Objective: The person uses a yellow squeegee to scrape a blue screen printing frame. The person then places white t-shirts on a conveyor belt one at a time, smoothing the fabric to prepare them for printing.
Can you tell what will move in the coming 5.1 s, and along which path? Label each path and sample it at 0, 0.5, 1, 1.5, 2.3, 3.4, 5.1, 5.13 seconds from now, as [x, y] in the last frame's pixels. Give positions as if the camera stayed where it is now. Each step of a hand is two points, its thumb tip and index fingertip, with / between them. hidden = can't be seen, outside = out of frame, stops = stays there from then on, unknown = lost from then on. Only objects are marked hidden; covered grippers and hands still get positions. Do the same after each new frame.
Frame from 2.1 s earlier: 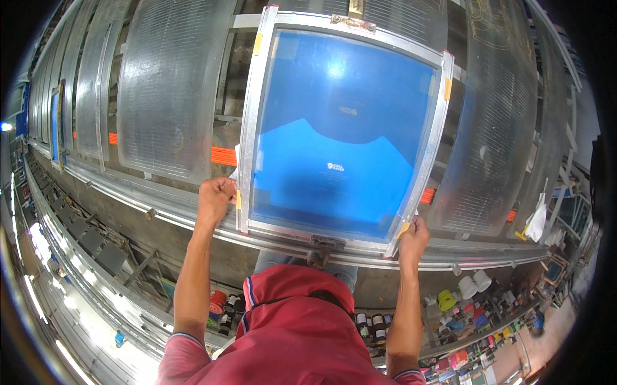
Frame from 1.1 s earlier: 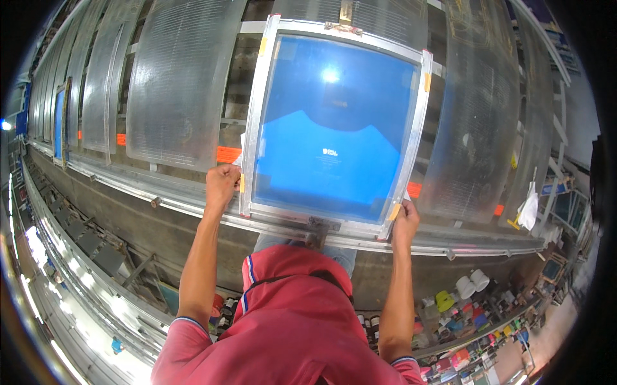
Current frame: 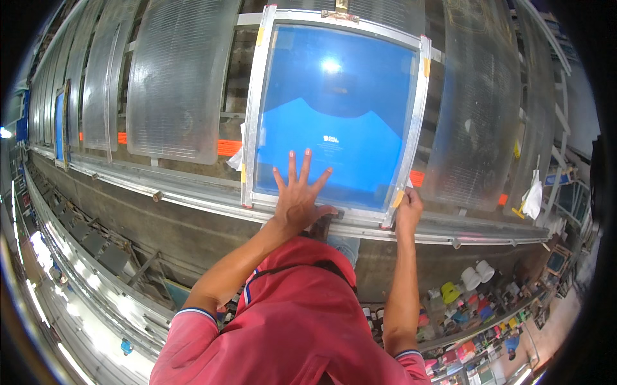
left hand: [332, 211]/[332, 169] [330, 210]/[330, 169] [332, 182]/[325, 148] [242, 136]/[245, 134] [242, 130]/[245, 130] [243, 128]/[246, 127] [292, 165]/[286, 140] [305, 171]/[299, 143]

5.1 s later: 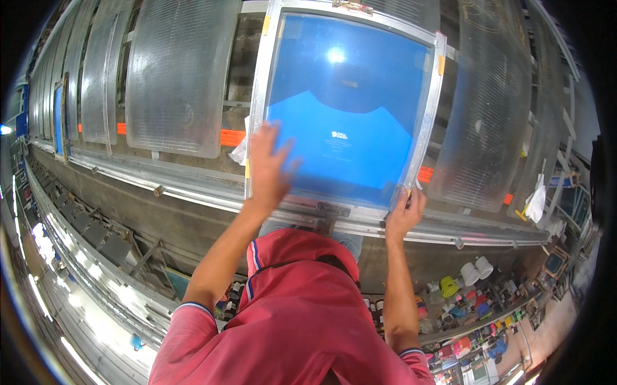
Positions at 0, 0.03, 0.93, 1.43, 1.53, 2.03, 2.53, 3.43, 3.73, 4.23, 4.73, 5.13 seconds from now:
blue screen printing frame: [345, 108] [345, 108] [345, 108] [345, 108] [345, 108] [345, 108] [345, 108] [352, 108] [450, 116] [504, 124] [508, 127] [498, 113]
left hand: [298, 160]/[292, 134] [311, 167]/[306, 138] [353, 190]/[348, 146] [344, 178]/[342, 142] [330, 169]/[330, 141] [322, 172]/[316, 143] [319, 174]/[316, 144] [274, 155]/[242, 135] [322, 164]/[308, 136] [345, 170]/[335, 138] [348, 177]/[338, 146] [338, 155]/[335, 132]
right hand: [404, 191]/[413, 184] [404, 191]/[413, 184] [405, 193]/[412, 185] [404, 190]/[412, 183] [404, 190]/[412, 183] [403, 190]/[414, 183] [323, 147]/[334, 125] [421, 168]/[434, 158] [490, 189]/[493, 182] [500, 179]/[500, 177] [499, 183]/[498, 184] [480, 150]/[465, 143]

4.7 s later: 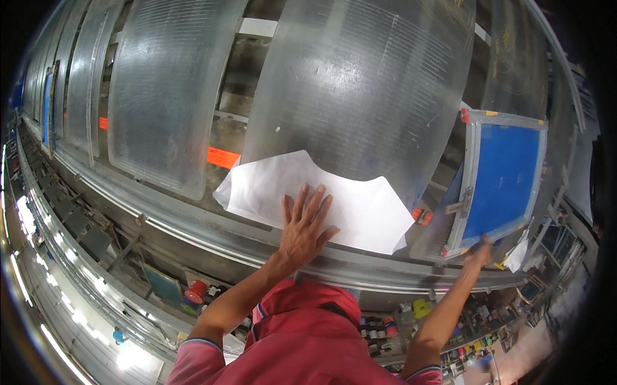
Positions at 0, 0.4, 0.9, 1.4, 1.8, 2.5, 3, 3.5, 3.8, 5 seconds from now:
left hand: [334, 231]/[329, 200] [327, 223]/[328, 197] [331, 171]/[352, 154] [329, 170]/[353, 155] [314, 172]/[338, 149] [319, 172]/[337, 147] [282, 164]/[306, 143] [324, 278]/[326, 272] [360, 272]/[363, 264] [392, 296]/[392, 292]
right hand: [483, 234]/[483, 234] [472, 229]/[458, 217] [377, 178]/[354, 175] [369, 178]/[353, 174] [367, 174]/[355, 171] [368, 173]/[359, 162] [410, 196]/[391, 181] [400, 283]/[393, 280] [401, 276]/[397, 273] [319, 285]/[315, 282]

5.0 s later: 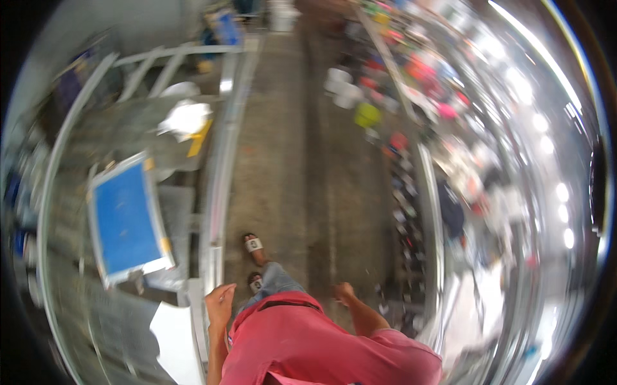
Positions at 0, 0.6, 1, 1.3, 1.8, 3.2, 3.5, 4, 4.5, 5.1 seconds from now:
beige paper sheet: [465, 303] [465, 303] [454, 318] [470, 314] [451, 315] [459, 325] [459, 325] [459, 325] hidden hidden
white t-shirt fabric: hidden hidden hidden [467, 326] [464, 320] [534, 304] [538, 296] [458, 260] [387, 133] [336, 36]
left hand: [229, 290]/[231, 288] [295, 264]/[297, 264] [378, 309]/[377, 308] [421, 317]/[418, 316] [427, 318]/[425, 313] [435, 281]/[432, 281] [425, 272]/[425, 272] [397, 246]/[407, 256] [330, 169]/[329, 162] [309, 53]/[306, 53]
right hand: [328, 288]/[328, 291] [347, 319]/[343, 322] [447, 350]/[442, 360] [439, 343]/[441, 341] [446, 344]/[442, 343] [553, 318]/[554, 308] [549, 310]/[555, 298] [512, 232]/[503, 216] [416, 108]/[403, 98] [361, 20]/[356, 18]

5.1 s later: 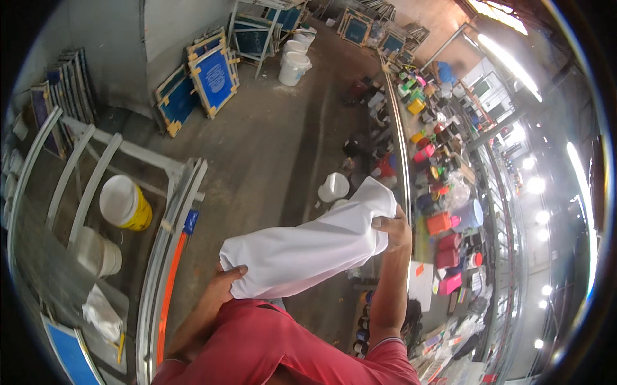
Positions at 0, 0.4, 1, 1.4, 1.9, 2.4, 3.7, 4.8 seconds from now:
white t-shirt fabric: [308, 250] [318, 126] [174, 61] [130, 49] [78, 54] [46, 76] hidden hidden
left hand: [249, 267]/[251, 249] [267, 157]/[268, 161] [191, 78]/[192, 79] [139, 62]/[140, 63] [84, 64]/[85, 65] [49, 83]/[49, 85] unknown
right hand: [378, 219]/[372, 194] [350, 86]/[341, 79] [183, 37]/[176, 41] [132, 31]/[129, 35] [80, 44]/[78, 48] [48, 67]/[47, 71] unknown

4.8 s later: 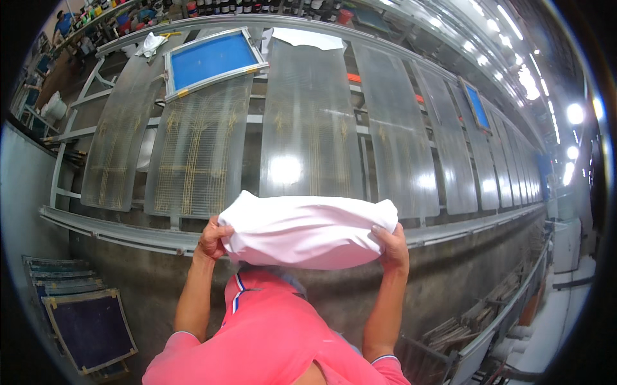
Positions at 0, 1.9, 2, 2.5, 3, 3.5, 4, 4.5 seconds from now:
white t-shirt fabric: [307, 231] [304, 156] [302, 158] [302, 153] [301, 155] [303, 162] [308, 155] [308, 151]
left hand: [233, 229]/[242, 219] [254, 145]/[253, 142] [250, 146]/[248, 142] [247, 146]/[244, 145] [248, 156]/[245, 154] [261, 192]/[255, 190] [325, 106]/[324, 106] [327, 111]/[319, 115]
right hand: [376, 228]/[374, 216] [349, 142]/[354, 131] [349, 146]/[355, 136] [331, 117]/[331, 117] stops

